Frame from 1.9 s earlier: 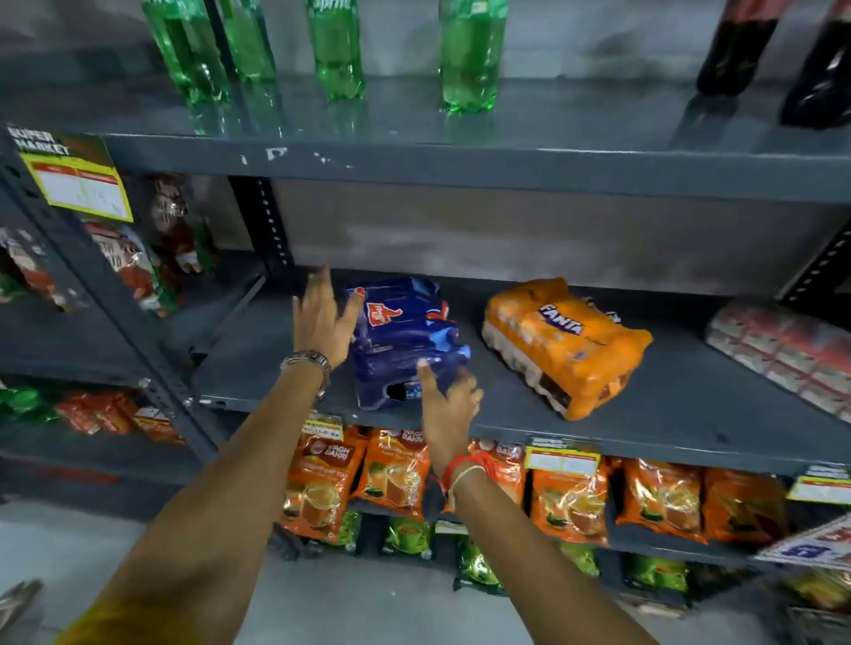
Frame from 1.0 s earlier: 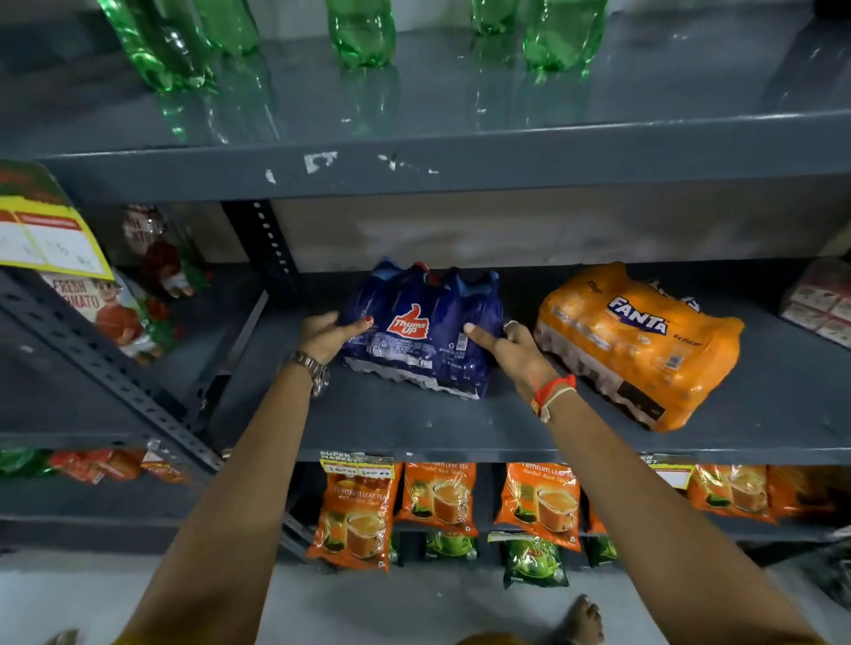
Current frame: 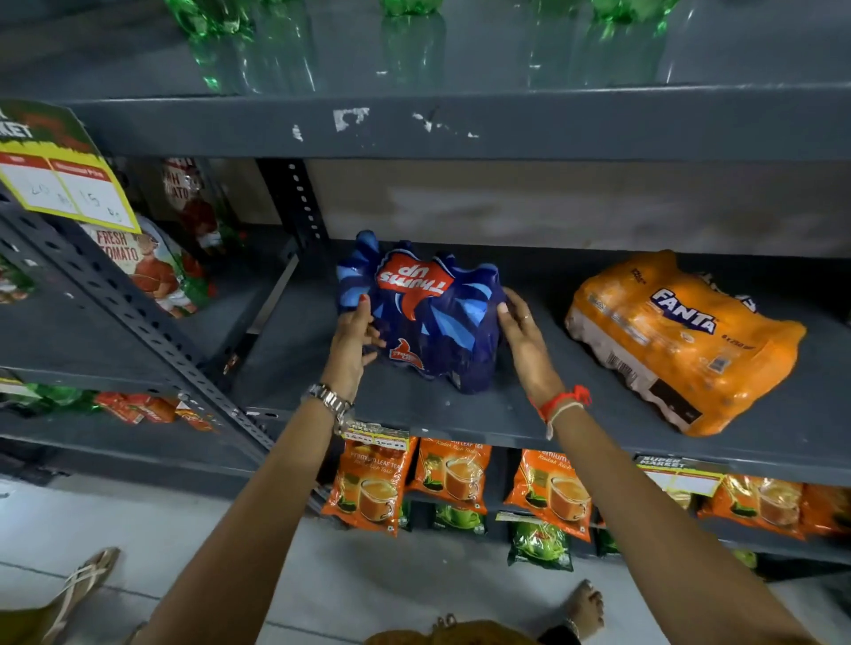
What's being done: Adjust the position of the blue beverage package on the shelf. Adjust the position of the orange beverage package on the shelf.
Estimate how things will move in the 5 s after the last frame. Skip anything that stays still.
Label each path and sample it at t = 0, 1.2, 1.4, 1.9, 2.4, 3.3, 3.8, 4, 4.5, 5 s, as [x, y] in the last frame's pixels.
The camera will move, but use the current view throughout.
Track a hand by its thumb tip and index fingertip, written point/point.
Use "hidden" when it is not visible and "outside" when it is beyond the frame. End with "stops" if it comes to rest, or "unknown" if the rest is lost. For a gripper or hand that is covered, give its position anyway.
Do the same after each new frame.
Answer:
blue Thums Up bottle pack: [422, 311] [397, 305] [390, 315] [378, 332] [357, 331] stops
orange Fanta bottle pack: [682, 340] [682, 340] [682, 340] [682, 340] [674, 335] [665, 320] [683, 331] [694, 329] [701, 328] [684, 330]
left hand: [367, 301]/[381, 317] [327, 297]/[323, 294] [317, 298]/[331, 298] [284, 316]/[295, 306] [565, 278]/[531, 231] [627, 375]/[607, 341] [668, 386]/[667, 380] [736, 349]/[656, 336] [759, 225]/[702, 272] [643, 284]/[589, 284]
right hand: [498, 306]/[492, 289] [463, 260]/[431, 280] [463, 281]/[449, 286] [477, 311]/[484, 298] [746, 368]/[770, 396] [765, 378]/[777, 343] [813, 291]/[774, 277] [802, 299]/[764, 295] [642, 431]/[634, 375] [809, 284]/[776, 279]

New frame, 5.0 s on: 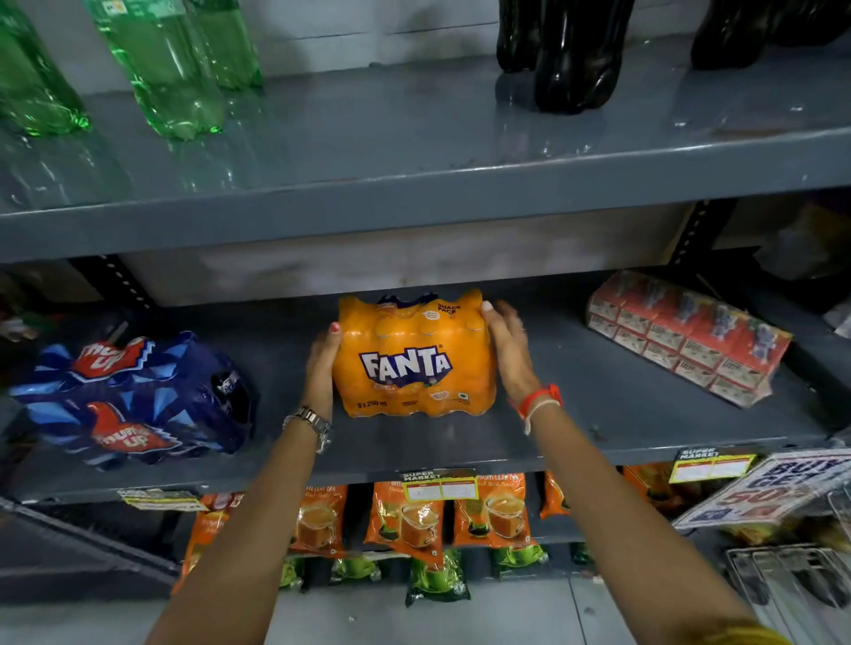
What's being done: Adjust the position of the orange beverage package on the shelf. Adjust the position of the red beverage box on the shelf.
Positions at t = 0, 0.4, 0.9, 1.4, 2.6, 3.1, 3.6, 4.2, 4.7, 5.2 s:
orange Fanta bottle pack: [414, 355] [417, 375] [420, 385] stops
red Maaza juice carton pack: [686, 338] [686, 338] [686, 338] [687, 326] [669, 346] [703, 345] [719, 343] [707, 353] [738, 391] [747, 389]
left hand: [340, 324]/[337, 326] [338, 353]/[352, 352] [344, 357]/[324, 338] [565, 273]/[549, 243] [615, 385]/[593, 358] [663, 316]/[659, 323] [729, 286]/[684, 301] [641, 342]/[629, 331] [667, 380]/[662, 361] [652, 383]/[627, 356]
right hand: [482, 305]/[489, 301] [484, 319]/[465, 324] [513, 332]/[504, 326] [722, 339]/[787, 354] [756, 340]/[789, 317] [774, 373]/[788, 369] [678, 399]/[684, 360] [778, 320]/[759, 318] [800, 358]/[786, 350] [806, 404]/[784, 406]

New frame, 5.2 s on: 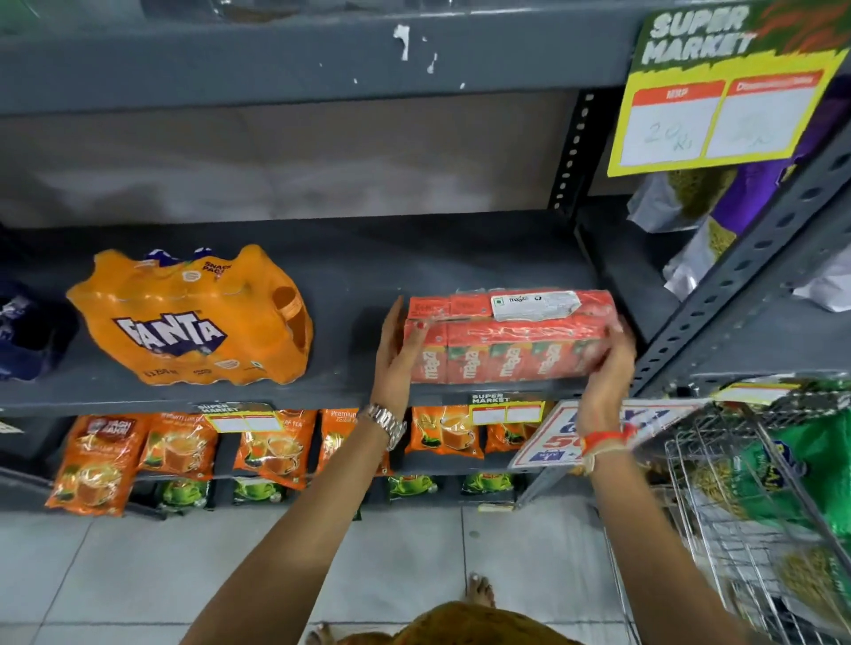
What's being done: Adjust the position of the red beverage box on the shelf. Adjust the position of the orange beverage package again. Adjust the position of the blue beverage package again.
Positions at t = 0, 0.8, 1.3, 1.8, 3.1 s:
blue Thums Up bottle pack: [29, 332] [29, 332] [29, 332] [29, 332] [161, 317]
orange Fanta bottle pack: [194, 318] [208, 318] [204, 322] [201, 325] [159, 330]
red Maaza juice carton pack: [509, 336] [445, 337] [445, 337] [445, 337] hidden
left hand: [425, 327]/[413, 299] [73, 307]/[128, 299] unknown
right hand: [592, 355]/[573, 356] [317, 336]/[315, 338] unknown

